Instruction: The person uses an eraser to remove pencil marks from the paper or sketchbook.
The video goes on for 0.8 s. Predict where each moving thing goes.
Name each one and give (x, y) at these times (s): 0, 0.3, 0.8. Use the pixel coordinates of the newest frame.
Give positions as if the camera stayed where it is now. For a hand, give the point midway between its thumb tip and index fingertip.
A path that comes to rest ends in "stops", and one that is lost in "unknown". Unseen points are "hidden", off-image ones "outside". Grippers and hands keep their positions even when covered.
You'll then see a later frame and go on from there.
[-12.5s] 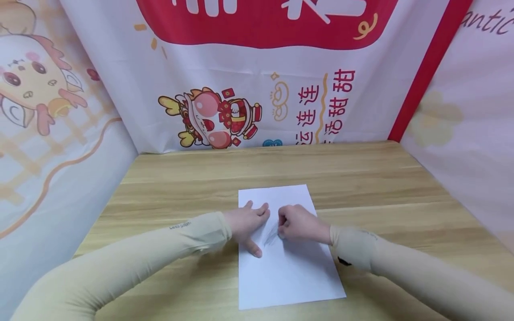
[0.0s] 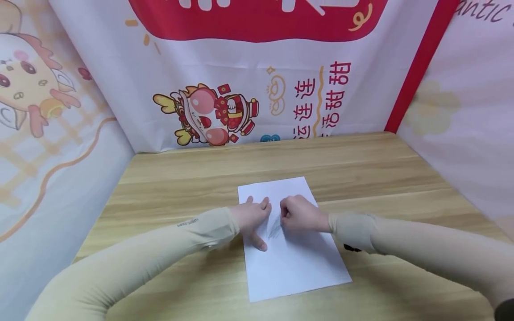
small white eraser: (282, 223) (286, 208) (291, 195)
right hand: (282, 213) (284, 203) (286, 192)

